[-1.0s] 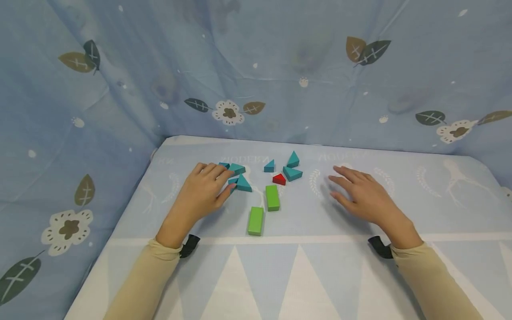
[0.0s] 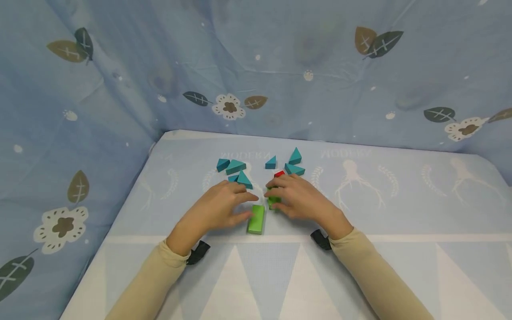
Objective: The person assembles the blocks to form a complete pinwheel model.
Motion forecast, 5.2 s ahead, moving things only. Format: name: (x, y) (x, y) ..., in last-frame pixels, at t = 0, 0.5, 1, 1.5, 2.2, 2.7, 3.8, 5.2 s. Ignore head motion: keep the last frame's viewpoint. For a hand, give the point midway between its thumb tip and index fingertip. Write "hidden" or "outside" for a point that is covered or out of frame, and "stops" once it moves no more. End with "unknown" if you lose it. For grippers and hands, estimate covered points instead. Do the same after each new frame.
green rectangular block: (273, 197) (274, 196) (273, 193) (271, 192) (266, 191) stops
left hand: (252, 210) (251, 223) (254, 222) (256, 221) (256, 219) (257, 219) (257, 215) (262, 219)
right hand: (267, 203) (270, 202) (270, 199) (273, 201) (271, 200) (269, 200) (279, 180) (276, 182)

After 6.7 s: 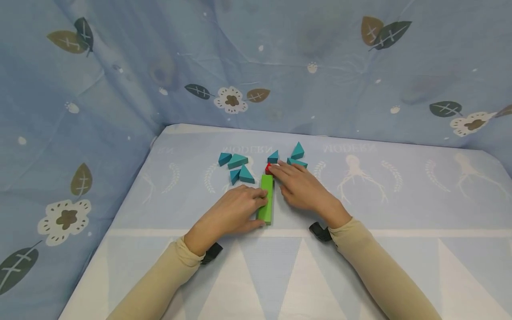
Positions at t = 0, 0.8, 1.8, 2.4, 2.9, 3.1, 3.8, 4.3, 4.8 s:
large teal triangular block: (297, 164) (297, 164) (297, 164) (297, 164) (297, 164) (296, 164) (292, 164) (289, 164) (281, 167)
right hand: (273, 177) (271, 178) (271, 178) (269, 180) (270, 179) (280, 173) (296, 177) (294, 173) (287, 177)

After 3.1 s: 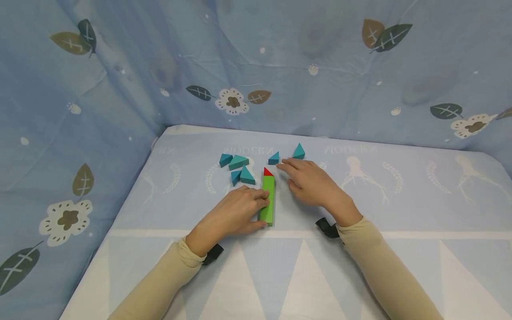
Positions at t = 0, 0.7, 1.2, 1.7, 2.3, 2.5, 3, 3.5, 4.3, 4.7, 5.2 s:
large teal triangular block: (297, 165) (293, 166) (290, 166) (282, 168) (275, 169) (275, 170) (274, 168) stops
right hand: (281, 174) (296, 179) (295, 174) (288, 178) (281, 179) (280, 178) stops

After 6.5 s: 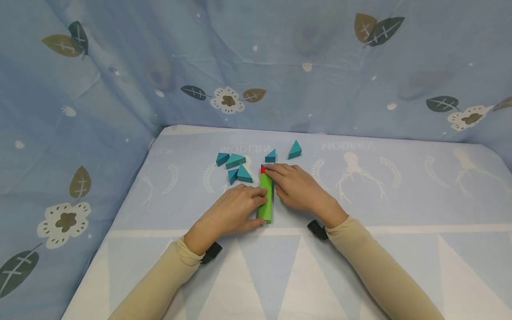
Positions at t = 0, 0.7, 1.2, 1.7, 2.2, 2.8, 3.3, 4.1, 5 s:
right hand: (267, 178) (267, 178) (267, 178) (273, 165) (268, 160) (268, 162) (267, 165) unknown

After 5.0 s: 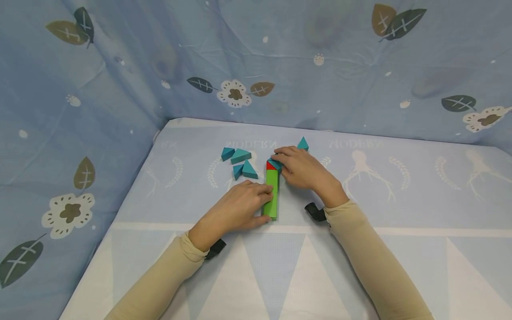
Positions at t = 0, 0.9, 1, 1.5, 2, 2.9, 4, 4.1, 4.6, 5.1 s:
large teal triangular block: (302, 144) (301, 148) (301, 148) (296, 149) (295, 150) (284, 145) (277, 144) stops

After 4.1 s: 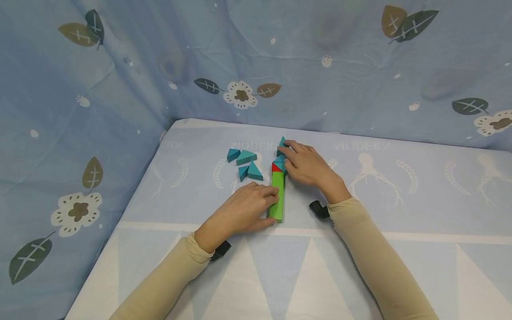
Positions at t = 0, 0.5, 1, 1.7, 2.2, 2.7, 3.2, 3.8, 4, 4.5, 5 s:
right hand: (280, 152) (275, 156) (274, 158) (278, 157) (275, 159) (272, 161) stops

